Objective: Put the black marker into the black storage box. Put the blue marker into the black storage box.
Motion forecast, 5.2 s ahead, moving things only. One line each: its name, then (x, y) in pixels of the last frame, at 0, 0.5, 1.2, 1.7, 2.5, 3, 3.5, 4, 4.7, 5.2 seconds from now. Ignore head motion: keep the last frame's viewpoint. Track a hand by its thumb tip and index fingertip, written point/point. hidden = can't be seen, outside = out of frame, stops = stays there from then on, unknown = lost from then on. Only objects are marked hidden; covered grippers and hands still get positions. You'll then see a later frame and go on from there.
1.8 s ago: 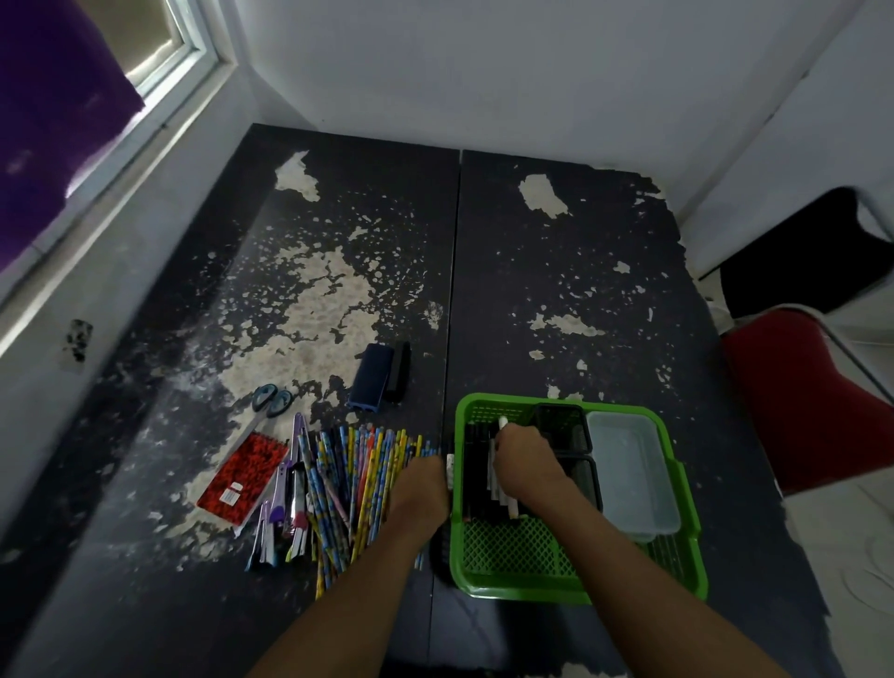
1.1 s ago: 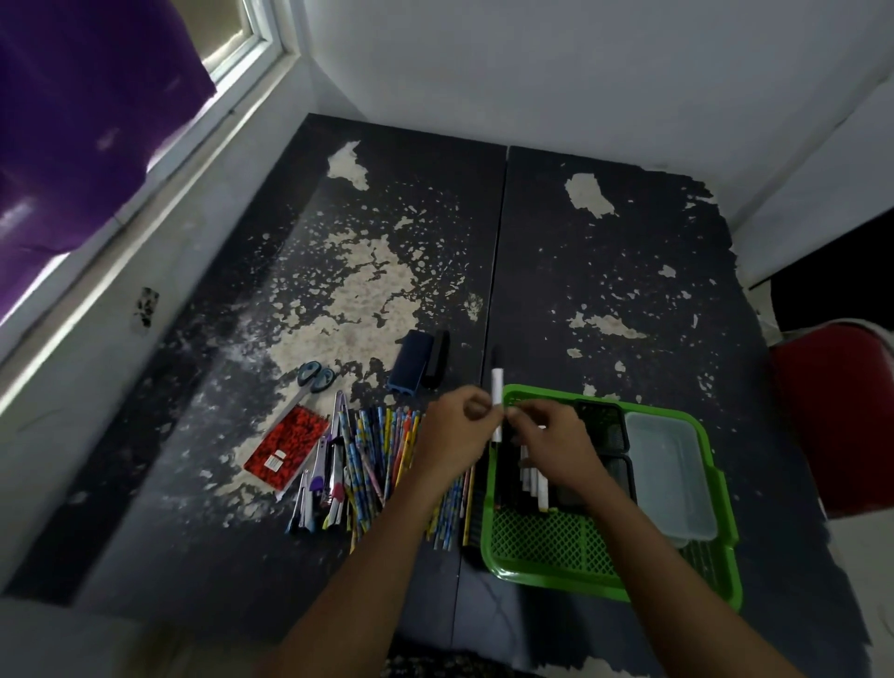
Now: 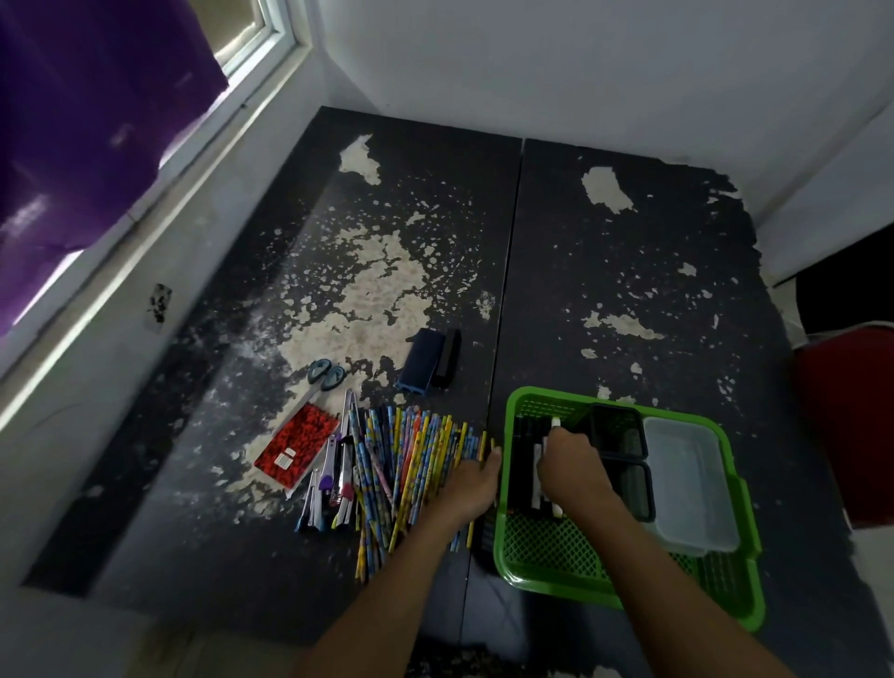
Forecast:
blue patterned pencil: hidden hidden hidden (354, 442) (499, 431) (520, 463) stops
light blue patterned pencil: hidden hidden hidden hidden hidden hidden (358, 440) (495, 460) (532, 467) (535, 467)
pale pink pencil: hidden hidden hidden hidden (383, 484) (383, 484) (383, 484) (383, 478) (383, 473) (469, 456)
left hand: (500, 445)/(496, 491) (497, 452)/(494, 493) (344, 461)/(333, 456) (368, 460)/(353, 469) (488, 431)/(480, 433) (372, 471)/(364, 471) (379, 454)/(375, 458) (468, 430)/(465, 430) (390, 466)/(385, 475) (463, 428)/(459, 430)
right hand: (552, 450)/(555, 454) (542, 452)/(548, 457) (493, 464)/(512, 454) (494, 465)/(513, 450) (505, 451)/(500, 452) (520, 474)/(528, 486) (530, 457)/(529, 460) (496, 458)/(496, 455) (535, 459)/(538, 461) (492, 451)/(489, 452)

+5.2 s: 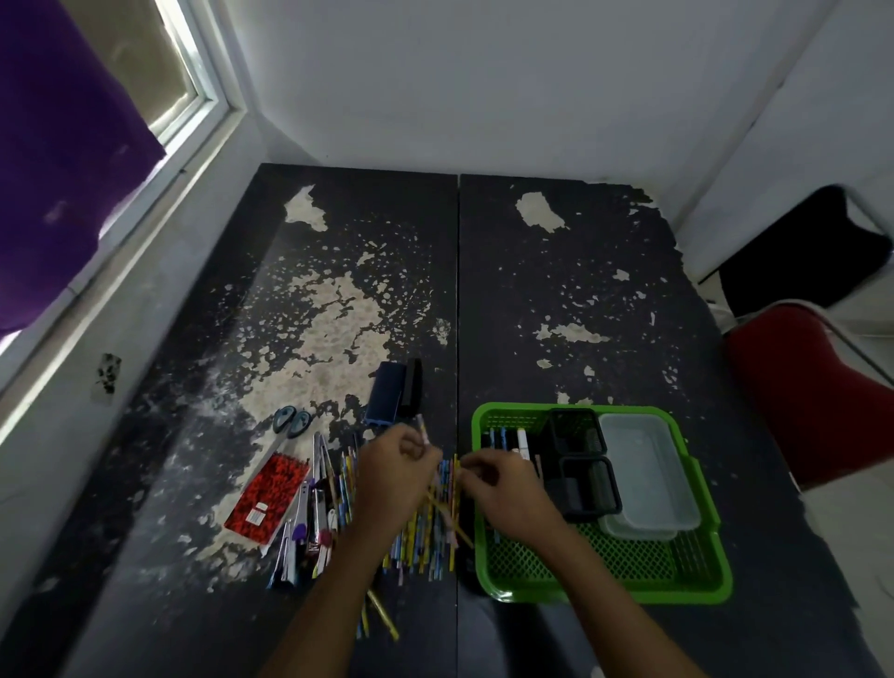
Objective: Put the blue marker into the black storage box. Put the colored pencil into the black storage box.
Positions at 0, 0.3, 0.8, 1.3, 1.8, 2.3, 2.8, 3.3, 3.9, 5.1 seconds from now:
pale pink pencil: (434, 475) (510, 473) (513, 482) (514, 484) (515, 485) (516, 487) (516, 487) (516, 487) hidden hidden
blue patterned pencil: hidden hidden hidden (389, 494) (460, 460) (524, 475) hidden hidden hidden hidden
yellow pencil: hidden hidden hidden hidden hidden hidden hidden (464, 470) (437, 457) (526, 483)
left hand: (430, 451)/(426, 453) (479, 455)/(469, 450) (450, 484)/(449, 495) (384, 499)/(386, 502) (458, 467)/(459, 468) (459, 484)/(460, 470) (480, 503)/(471, 462) (466, 508)/(455, 477) (444, 473)/(434, 491) (405, 505)/(400, 508)
right hand: (459, 469)/(457, 471) (506, 463)/(509, 476) (526, 468)/(518, 445) (496, 480)/(508, 460) (484, 448)/(484, 459) (530, 448)/(533, 452) (521, 448)/(518, 452) (514, 454)/(521, 460) (497, 448)/(502, 447) (521, 458)/(517, 458)

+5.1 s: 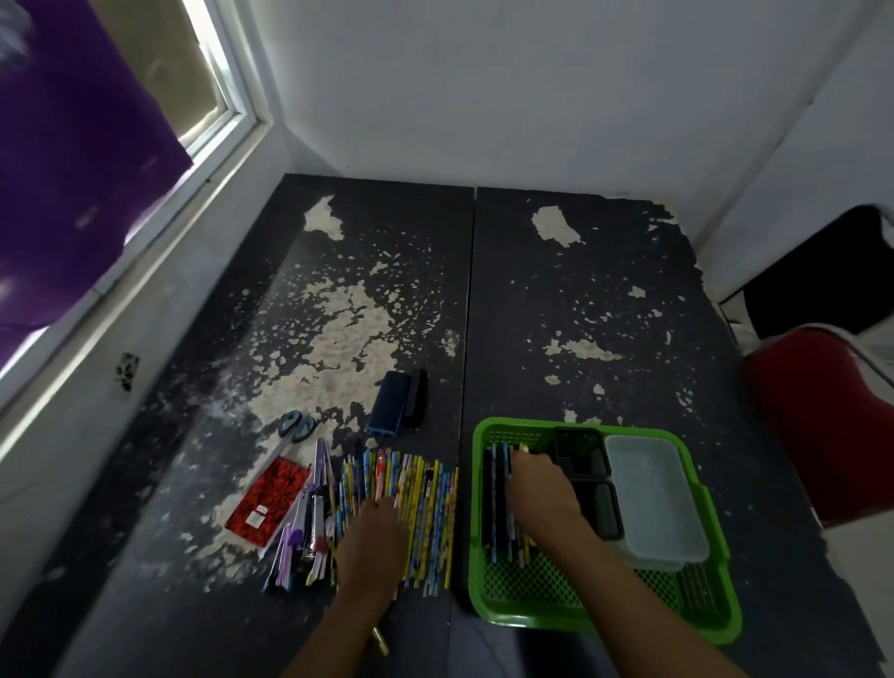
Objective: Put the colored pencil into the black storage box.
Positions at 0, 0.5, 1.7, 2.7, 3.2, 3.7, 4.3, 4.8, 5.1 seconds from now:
yellow patterned pencil: (397, 503) (420, 489) (524, 504) stops
red pencil: (380, 489) (380, 489) (376, 501) (487, 493) stops
dark blue pencil: hidden hidden hidden hidden (346, 494) (370, 475) (509, 493) (499, 500) (499, 500)
left hand: (401, 517)/(397, 519) (425, 495)/(424, 494) (378, 515)/(372, 531) (364, 506)/(363, 496) (370, 500)/(359, 498) (375, 478)/(368, 487) (411, 489)/(403, 480) (362, 522)/(349, 525) (352, 510)/(348, 522)
right hand: (521, 475)/(517, 475) (480, 472)/(488, 476) (494, 474)/(497, 470) (486, 483)/(489, 489) (498, 489)/(500, 493) (497, 471)/(493, 476) (504, 488)/(512, 504) (503, 493)/(507, 490) (508, 491)/(507, 491)

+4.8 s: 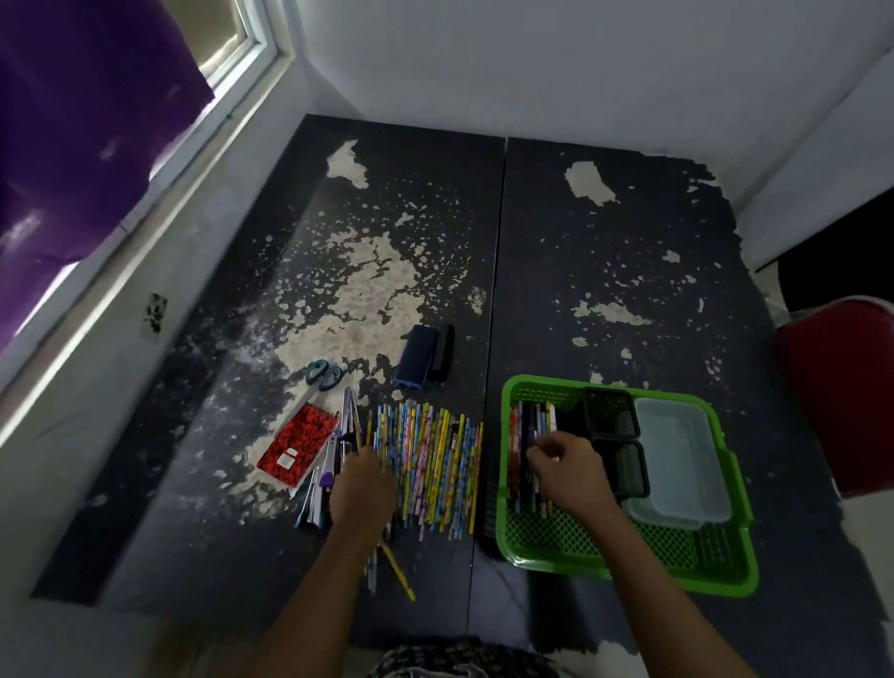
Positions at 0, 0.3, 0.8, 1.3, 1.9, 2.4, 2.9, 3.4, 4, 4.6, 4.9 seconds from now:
light blue pencil: hidden hidden (377, 465) (510, 440) (522, 457) (523, 459) (523, 459) (523, 459) (523, 459) hidden hidden
yellow pencil: (393, 562) (393, 562) (393, 562) (393, 562) (393, 562) (389, 556) (465, 456) (537, 462) hidden hidden hidden
yellow pencil: hidden hidden hidden hidden hidden hidden hidden hidden (368, 525) (452, 440) (513, 444)
left hand: (391, 469)/(378, 471) (381, 457)/(377, 468) (387, 441)/(385, 440) (499, 419)/(492, 411) (377, 514)/(358, 529) (384, 512)/(370, 533) (465, 435)/(462, 442) (383, 519)/(379, 527) (373, 546)/(369, 552) (463, 470)/(454, 466) (455, 481)/(454, 484)
right hand: (533, 448)/(535, 446) (539, 446)/(537, 447) (530, 439)/(528, 438) (508, 438)/(506, 459) (517, 439)/(513, 437) (510, 451)/(506, 448) (467, 457)/(452, 464) (534, 456)/(539, 449) (530, 450)/(528, 446) (464, 444)/(459, 454) (514, 452)/(510, 450)

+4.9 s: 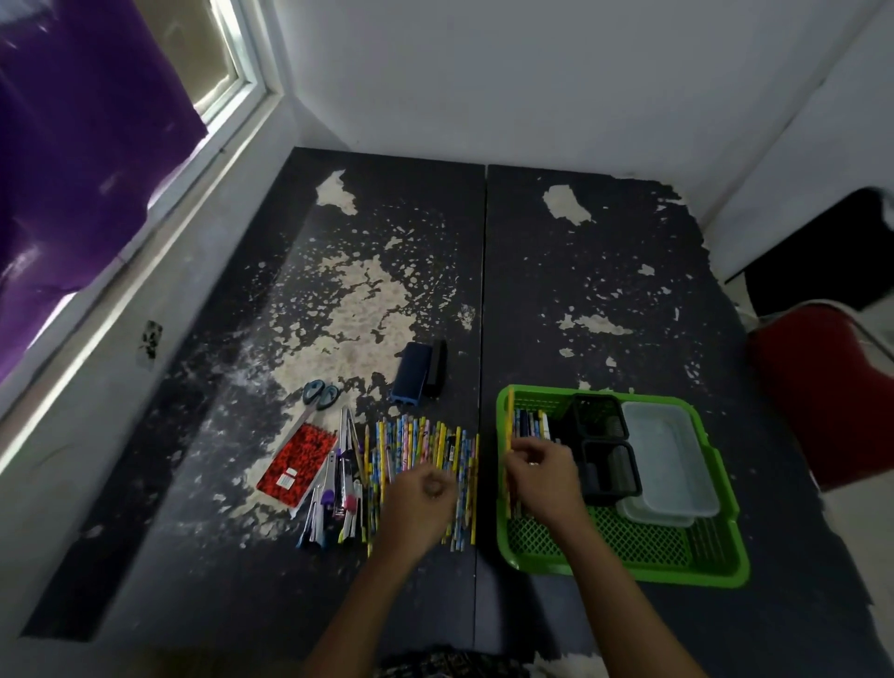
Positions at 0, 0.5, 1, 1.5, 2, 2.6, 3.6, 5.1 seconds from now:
yellow pencil: (510, 450) (531, 463) (532, 465) hidden hidden hidden hidden hidden
blue patterned pencil: hidden (367, 535) (362, 526) (440, 455) (486, 451) (523, 462) hidden hidden
yellow pencil: hidden (375, 535) (375, 535) (375, 535) (375, 535) (379, 519) (464, 456) hidden
left hand: (456, 488)/(455, 491) (370, 551)/(353, 555) (375, 553)/(362, 559) (449, 480)/(442, 485) (481, 484)/(476, 487) (384, 556)/(373, 567) (460, 505)/(452, 503) (430, 486)/(425, 484)
right hand: (511, 458)/(507, 456) (533, 463)/(532, 465) (519, 465)/(524, 468) (469, 447)/(466, 456) (480, 462)/(482, 460) (519, 453)/(523, 459) (456, 461)/(458, 473) (490, 453)/(486, 456)

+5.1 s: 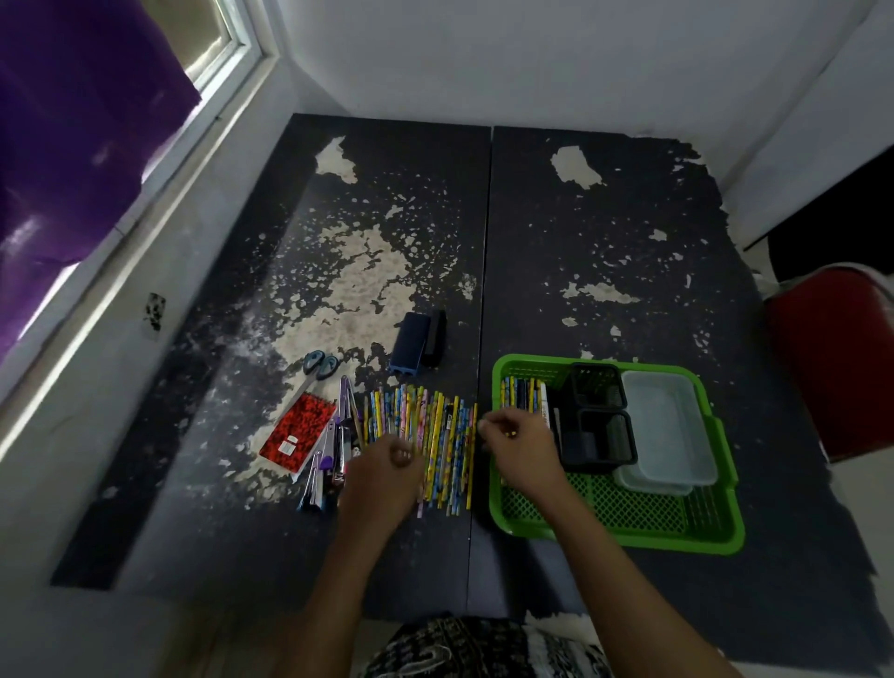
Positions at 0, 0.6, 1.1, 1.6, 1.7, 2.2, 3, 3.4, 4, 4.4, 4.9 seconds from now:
yellow pencil: (383, 454) (513, 429) (511, 425) hidden hidden hidden hidden hidden hidden hidden hidden
yellow pencil: hidden (379, 435) (375, 430) (491, 406) (511, 414) (513, 429) stops
yellow patterned pencil: hidden hidden hidden hidden hidden (382, 443) (526, 419) (530, 425) (532, 430) hidden hidden
pink patterned pencil: hidden hidden hidden hidden hidden hidden hidden (394, 432) (401, 416) (494, 398) (527, 425)
left hand: (422, 453)/(416, 451) (382, 460)/(385, 466) (387, 450)/(384, 449) (477, 423)/(474, 416) (436, 421)/(437, 418) (399, 463)/(397, 471) (446, 412)/(451, 413) (409, 454)/(402, 448) (398, 440)/(406, 451) (492, 424)/(498, 425) (402, 444)/(399, 451)
right hand: (481, 422)/(478, 424) (512, 416)/(517, 416) (511, 408)/(516, 403) (495, 403)/(495, 398) (513, 408)/(512, 404) (512, 415)/(515, 416) (526, 403)/(523, 406) (526, 408)/(531, 419) (536, 412)/(538, 409) (488, 407)/(484, 418) (516, 414)/(521, 424)

